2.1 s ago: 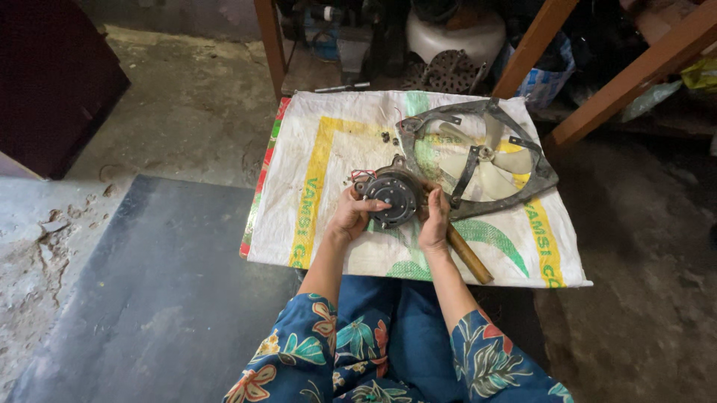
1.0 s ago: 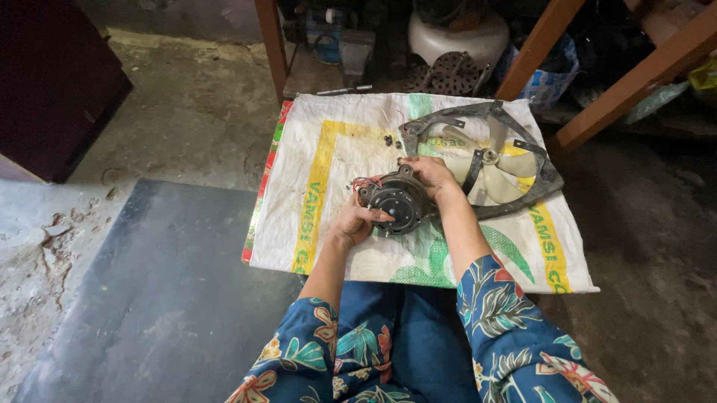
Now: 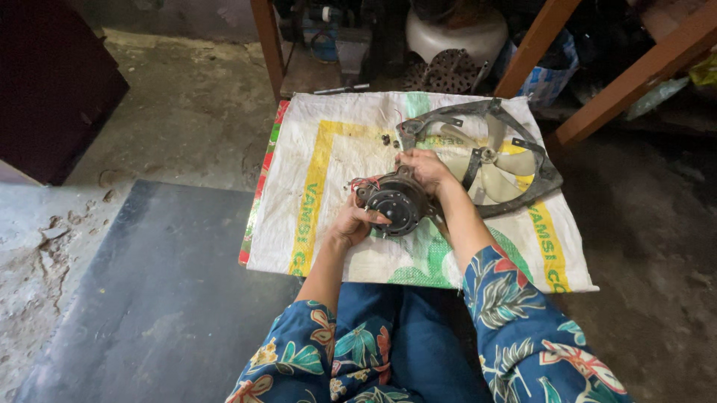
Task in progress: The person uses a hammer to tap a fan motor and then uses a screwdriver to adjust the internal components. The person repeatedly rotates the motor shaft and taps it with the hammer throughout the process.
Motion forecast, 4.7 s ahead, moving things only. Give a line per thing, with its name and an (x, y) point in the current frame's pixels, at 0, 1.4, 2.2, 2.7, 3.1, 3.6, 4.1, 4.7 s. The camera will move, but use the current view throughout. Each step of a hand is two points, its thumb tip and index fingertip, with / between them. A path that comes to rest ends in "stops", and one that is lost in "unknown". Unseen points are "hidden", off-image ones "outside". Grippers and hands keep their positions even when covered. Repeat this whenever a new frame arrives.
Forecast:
thin metal screwdriver rod: hidden (452, 190) (424, 201) (417, 206) (412, 207) (406, 209) (417, 214) (414, 209)
left hand: (381, 221)/(388, 185) (371, 193)/(380, 185) (378, 198)/(382, 189) (377, 197)/(382, 189) (381, 206)/(382, 188) (379, 209)/(374, 183) (382, 211)/(368, 176) (384, 214)/(370, 173)
right hand: (400, 156)/(399, 159) (483, 170)/(480, 171) (430, 192)/(434, 191) (419, 201)/(421, 198) (412, 214)/(407, 209) (414, 225)/(409, 219) (415, 216)/(423, 224) (415, 213)/(420, 219)

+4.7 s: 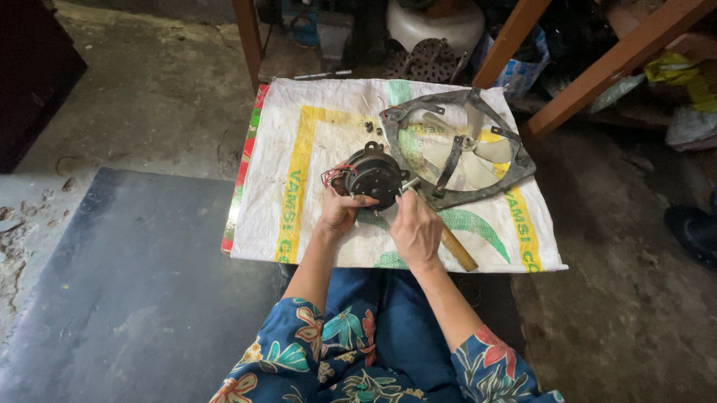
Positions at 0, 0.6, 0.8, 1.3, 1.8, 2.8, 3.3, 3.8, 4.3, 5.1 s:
thin metal screwdriver rod: (400, 195) hidden hidden hidden hidden (440, 174) (424, 176) (409, 184) stops
left hand: (369, 200)/(355, 159) (369, 199)/(355, 158) (371, 203)/(361, 159) (369, 200)/(356, 159) (370, 201)/(355, 158) (356, 193)/(351, 170) (343, 166)/(378, 162) (347, 174)/(389, 174) (345, 175)/(387, 175) (349, 175)/(383, 174)
right hand: (400, 198)/(406, 205) (403, 194)/(404, 199) (402, 195)/(406, 201) (397, 189)/(406, 197) (404, 198)/(408, 207) (452, 194)/(439, 200) (439, 182)/(425, 181) (429, 191)/(424, 182) (424, 191)/(423, 183) (419, 191)/(415, 181)

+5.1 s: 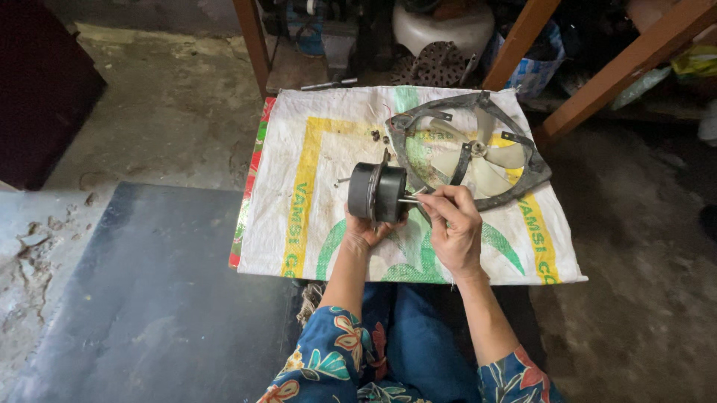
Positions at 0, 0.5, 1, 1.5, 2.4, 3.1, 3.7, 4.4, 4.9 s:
black round fan motor: (376, 193) (384, 192) (385, 192) (382, 192) (385, 192) (387, 194) (386, 195) (391, 196) (393, 196)
right hand: (425, 204)/(420, 194) (434, 200)/(428, 191) (437, 199)/(430, 191) (430, 200)/(425, 193) (427, 199)/(423, 198) (420, 202)/(426, 208) (416, 206)/(419, 199) (421, 205)/(422, 203) (430, 205)/(428, 200)

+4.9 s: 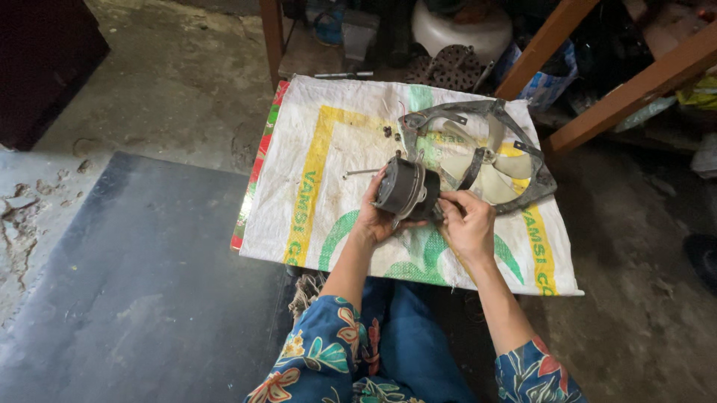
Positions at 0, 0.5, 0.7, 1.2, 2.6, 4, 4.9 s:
left hand: (380, 170)/(409, 171) (397, 183)/(409, 176) (403, 199)/(402, 178) (403, 199)/(401, 178) (407, 196)/(403, 181) (409, 209)/(397, 192) (429, 179)/(421, 166)
right hand: (443, 203)/(441, 198) (448, 192)/(446, 188) (447, 184)/(444, 179) (447, 184)/(448, 180) (409, 203)/(425, 170) (419, 213)/(433, 168) (413, 218)/(429, 166)

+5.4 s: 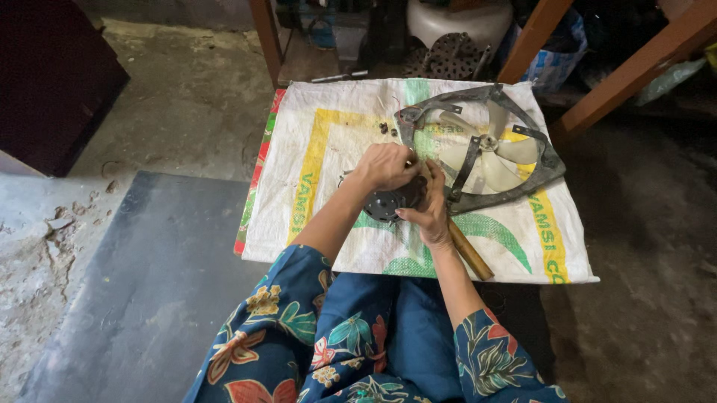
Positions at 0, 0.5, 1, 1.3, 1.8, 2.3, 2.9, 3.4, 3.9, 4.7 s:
wooden-handled hammer: (458, 237) (458, 237) (458, 237) (458, 237) (458, 237) (451, 220) (464, 174) stops
left hand: (417, 167)/(409, 167) (425, 166)/(414, 165) (416, 165)/(408, 160) (417, 164)/(409, 161) (417, 167)/(409, 162) (409, 170)/(408, 164) (399, 169)/(400, 158) (397, 169)/(395, 149) stops
right hand: (400, 214)/(427, 159) (399, 213)/(428, 159) (398, 212)/(426, 159) (396, 212)/(430, 164) (400, 211)/(434, 171) (438, 209)/(444, 203) (447, 169)/(440, 169) stops

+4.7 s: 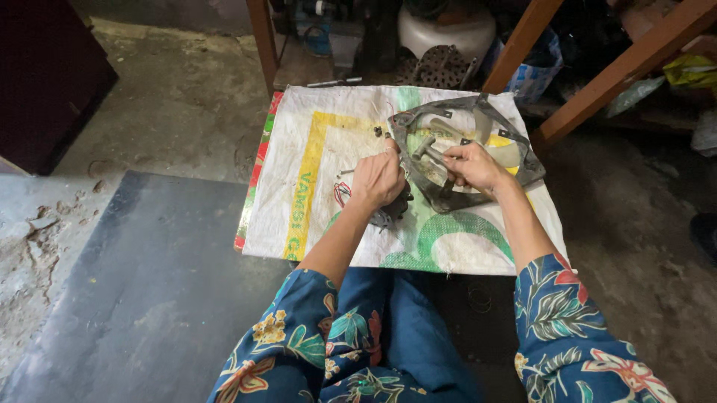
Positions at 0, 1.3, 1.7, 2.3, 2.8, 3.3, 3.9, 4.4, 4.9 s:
black round fan motor: (385, 198) (385, 200) (385, 200) (388, 195) (387, 188) (390, 184) stops
wooden-handled hammer: (458, 171) (451, 174) (448, 178) (441, 222) stops
left hand: (397, 165)/(391, 152) (399, 167)/(391, 147) (399, 165)/(391, 152) (406, 157)/(398, 153) (367, 130)/(367, 121) (356, 175)/(348, 167) (363, 172)/(359, 178) (362, 173)/(356, 182) (368, 177)/(360, 180)
right hand: (444, 165)/(439, 168) (443, 166)/(436, 171) (438, 172)/(434, 176) (429, 200)/(435, 192) (405, 202)/(426, 181) (414, 195)/(425, 177) (401, 207)/(412, 219) stops

